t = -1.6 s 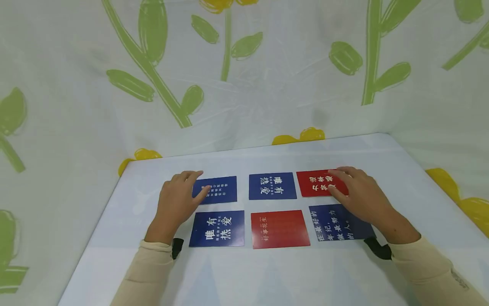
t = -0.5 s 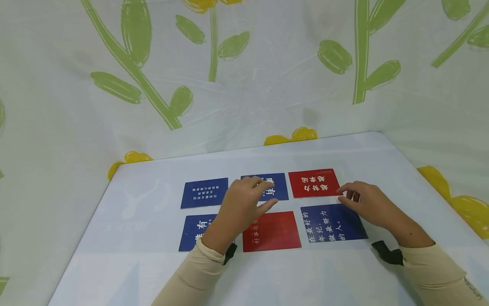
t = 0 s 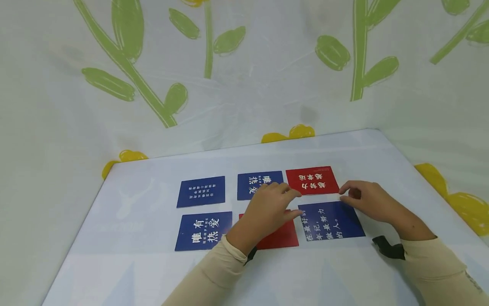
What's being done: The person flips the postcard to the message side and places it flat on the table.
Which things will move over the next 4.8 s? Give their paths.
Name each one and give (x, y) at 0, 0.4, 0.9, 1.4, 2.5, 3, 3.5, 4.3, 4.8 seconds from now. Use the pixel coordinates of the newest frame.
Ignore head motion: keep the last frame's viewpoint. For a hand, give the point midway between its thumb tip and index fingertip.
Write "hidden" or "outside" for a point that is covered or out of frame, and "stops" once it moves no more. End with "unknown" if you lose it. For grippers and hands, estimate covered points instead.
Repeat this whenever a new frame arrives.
left hand: (299, 206) (315, 217) (318, 233) (316, 235) (314, 234) (312, 229) (311, 224) stops
right hand: (340, 199) (342, 201) (342, 210) stops

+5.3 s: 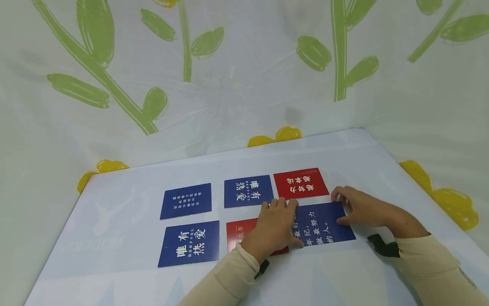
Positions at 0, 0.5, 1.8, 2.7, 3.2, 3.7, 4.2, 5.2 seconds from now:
blue postcard with three lines of white handwritten text: (322, 224) (320, 220) (315, 209) (319, 205) (319, 202) (319, 206) (320, 211) (320, 220)
left hand: (299, 226) (297, 214) (292, 211) (291, 215) (290, 214) (293, 220) (295, 226) (297, 236)
right hand: (333, 214) (333, 208) (338, 205) (340, 202) (335, 195) (336, 199) (336, 202) (335, 212)

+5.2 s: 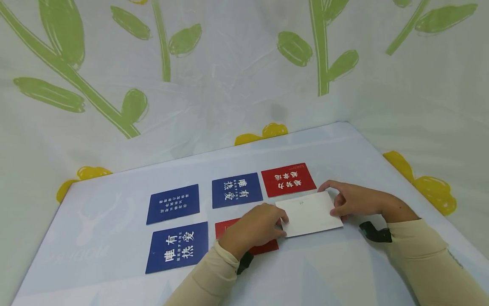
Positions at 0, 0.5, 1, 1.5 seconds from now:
right hand: (323, 205) (323, 209) (319, 191) (299, 174)

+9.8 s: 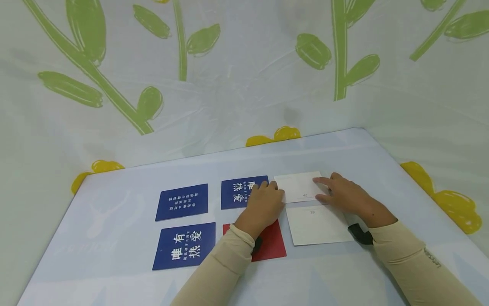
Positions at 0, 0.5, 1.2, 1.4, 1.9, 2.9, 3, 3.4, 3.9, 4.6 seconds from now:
left hand: (281, 200) (283, 201) (284, 199) (286, 195) (273, 185) (242, 198) stops
right hand: (315, 190) (312, 191) (307, 198) (307, 199) (307, 199) (296, 189) (288, 188) (264, 188) (260, 192) (261, 199)

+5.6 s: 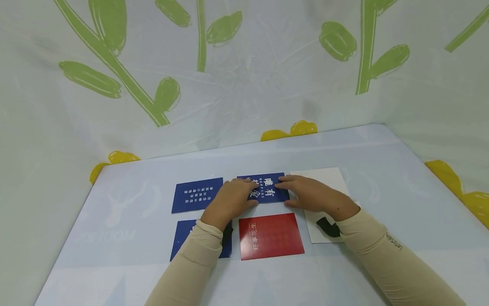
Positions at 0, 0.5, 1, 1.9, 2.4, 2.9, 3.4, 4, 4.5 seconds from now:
left hand: (257, 195) (257, 196) (257, 196) (256, 197) (256, 197) (256, 194) (252, 194) (240, 191) (239, 191)

